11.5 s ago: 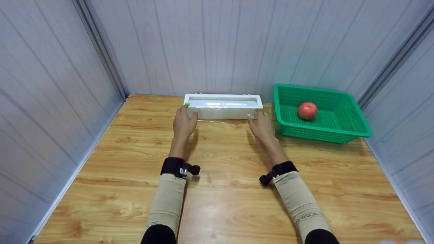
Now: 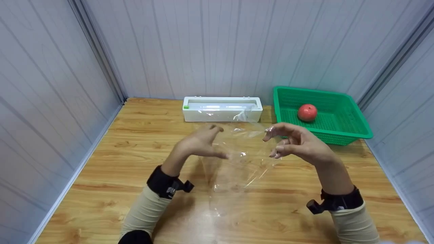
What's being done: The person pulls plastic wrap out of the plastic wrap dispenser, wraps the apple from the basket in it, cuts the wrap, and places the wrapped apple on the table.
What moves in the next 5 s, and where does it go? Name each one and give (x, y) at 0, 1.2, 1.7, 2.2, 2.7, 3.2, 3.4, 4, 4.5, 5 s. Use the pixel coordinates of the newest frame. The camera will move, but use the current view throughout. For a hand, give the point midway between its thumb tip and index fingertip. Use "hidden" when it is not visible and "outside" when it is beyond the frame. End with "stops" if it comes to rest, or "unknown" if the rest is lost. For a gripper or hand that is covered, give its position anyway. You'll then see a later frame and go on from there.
clear plastic wrap sheet: (237, 159) (235, 168) (234, 168) (231, 167) stops
left hand: (225, 142) (225, 168) (220, 169) (220, 168) (215, 166) (212, 179) stops
right hand: (271, 140) (272, 160) (256, 169) (245, 179) (245, 181) (246, 182) (246, 183) (246, 180) (245, 182) (260, 150)

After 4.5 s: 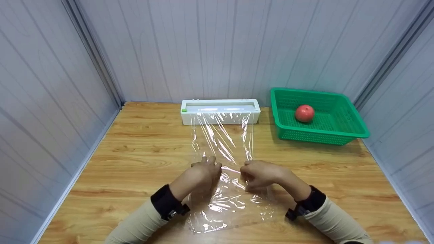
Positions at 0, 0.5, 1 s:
right hand: (245, 184) (259, 151) (288, 115)

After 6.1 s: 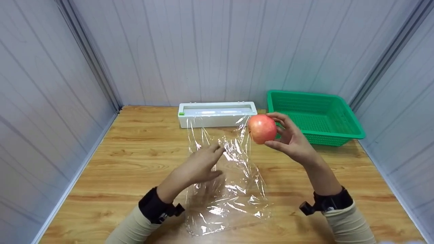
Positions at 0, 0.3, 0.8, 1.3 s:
red apple: (262, 129) (256, 136) (243, 148) (241, 151)
left hand: (222, 161) (233, 149) (236, 152) (234, 152)
right hand: (264, 129) (259, 136) (247, 149) (246, 151)

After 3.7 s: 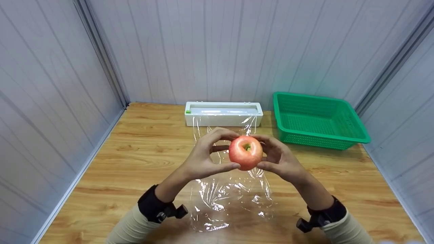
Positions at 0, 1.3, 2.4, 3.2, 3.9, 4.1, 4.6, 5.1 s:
red apple: (245, 152) (237, 170) (231, 180) stops
clear plastic wrap sheet: (229, 179) (229, 179) (229, 179) (229, 179) (229, 179) (235, 162) stops
left hand: (237, 151) (230, 169) (224, 179) (217, 180) (204, 213) (199, 227) (194, 222) (197, 206)
right hand: (250, 150) (240, 169) (235, 178) (247, 178) (260, 204) (267, 216) (272, 218) (275, 201)

